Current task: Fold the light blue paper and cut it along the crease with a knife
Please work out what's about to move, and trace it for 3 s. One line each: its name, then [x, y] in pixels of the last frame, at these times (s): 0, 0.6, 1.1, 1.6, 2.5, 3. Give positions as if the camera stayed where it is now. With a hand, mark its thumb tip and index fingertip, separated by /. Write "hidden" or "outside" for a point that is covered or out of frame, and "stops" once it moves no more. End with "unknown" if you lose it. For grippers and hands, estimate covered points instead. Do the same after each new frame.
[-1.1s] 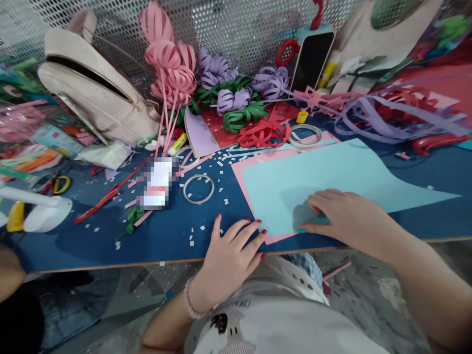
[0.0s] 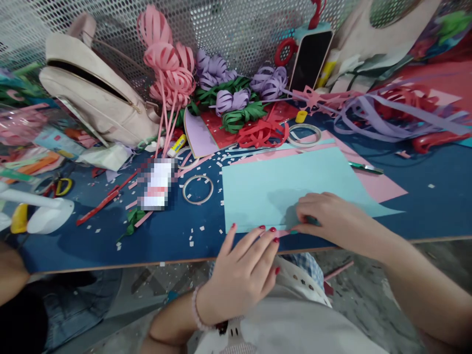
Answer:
left hand: [271, 264]/[277, 243] [273, 262]/[280, 239] [274, 259]/[280, 239] [274, 259]/[280, 238] [246, 227]/[252, 230] [244, 226]/[252, 228]
right hand: [290, 222]/[307, 227] [291, 220]/[310, 216] [319, 217]/[340, 211] [377, 214]/[403, 208] [331, 219]/[338, 227] [327, 215]/[340, 223]

